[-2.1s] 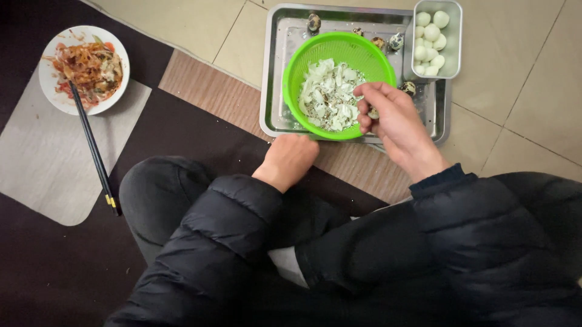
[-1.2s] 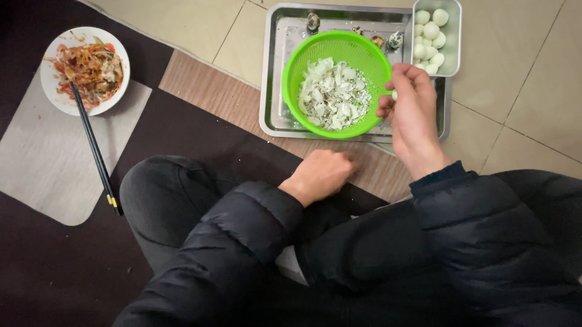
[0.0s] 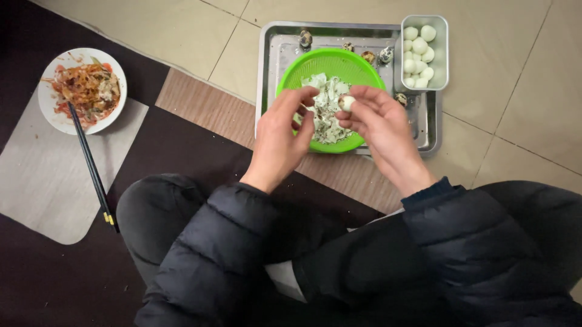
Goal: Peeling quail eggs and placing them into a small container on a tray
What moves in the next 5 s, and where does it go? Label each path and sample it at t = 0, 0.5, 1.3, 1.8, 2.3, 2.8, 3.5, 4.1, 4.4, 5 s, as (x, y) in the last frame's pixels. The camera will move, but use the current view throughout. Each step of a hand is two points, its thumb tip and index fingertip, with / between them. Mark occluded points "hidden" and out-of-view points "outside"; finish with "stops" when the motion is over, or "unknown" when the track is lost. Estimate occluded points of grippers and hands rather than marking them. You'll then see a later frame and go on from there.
partly peeled quail egg: (346, 103) (338, 117) (339, 117) (340, 117) (339, 117) (340, 118) stops
left hand: (311, 113)/(317, 93) (333, 123)/(336, 109) (331, 128)/(330, 126) (333, 127)/(331, 124) (337, 126)/(331, 120) (338, 127)/(336, 115) (335, 128)/(333, 123) (338, 131)/(340, 118) (337, 129)/(338, 118) (335, 131)/(339, 123)
right hand: (355, 104)/(351, 90) (343, 109)/(343, 109) (341, 106)/(342, 111) (342, 106)/(344, 113) (341, 106)/(344, 112) (344, 104)/(345, 113) (345, 103)/(346, 115) (346, 101)/(347, 117) stops

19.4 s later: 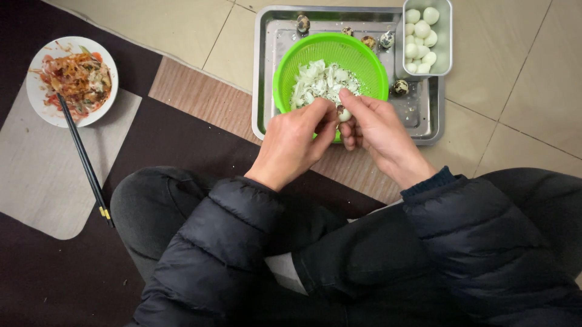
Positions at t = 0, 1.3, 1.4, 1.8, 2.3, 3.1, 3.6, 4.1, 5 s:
partly peeled quail egg: (344, 114) (339, 113) (338, 114) (338, 112) (342, 107) (336, 109) (340, 108) (337, 110) (338, 100)
left hand: (332, 125)/(330, 119) (329, 114)/(328, 113) (328, 115)/(328, 114) (319, 107)/(322, 107) (328, 113)/(329, 110) (322, 109)/(323, 108) (326, 108)/(328, 108) (324, 109)/(325, 108) (319, 106)/(313, 104)
right hand: (341, 88)/(341, 113) (339, 91)/(341, 112) (337, 93)/(341, 114) (340, 91)/(339, 110) (346, 89)/(342, 104) (342, 93)/(343, 105) (344, 90)/(333, 100) (341, 93)/(335, 102) (347, 92)/(330, 88)

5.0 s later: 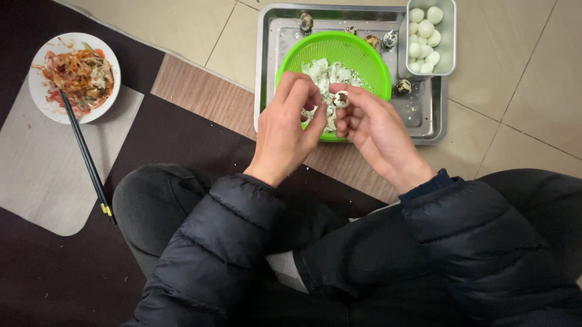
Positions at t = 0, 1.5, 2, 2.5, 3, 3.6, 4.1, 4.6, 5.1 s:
right hand: (351, 91)/(333, 86) (335, 104)/(338, 85) (334, 109)/(339, 88) (331, 110)/(334, 90) (333, 111)/(333, 90) (334, 107)/(332, 86) (336, 108)/(333, 86) (331, 111)/(329, 90) (331, 112)/(327, 92)

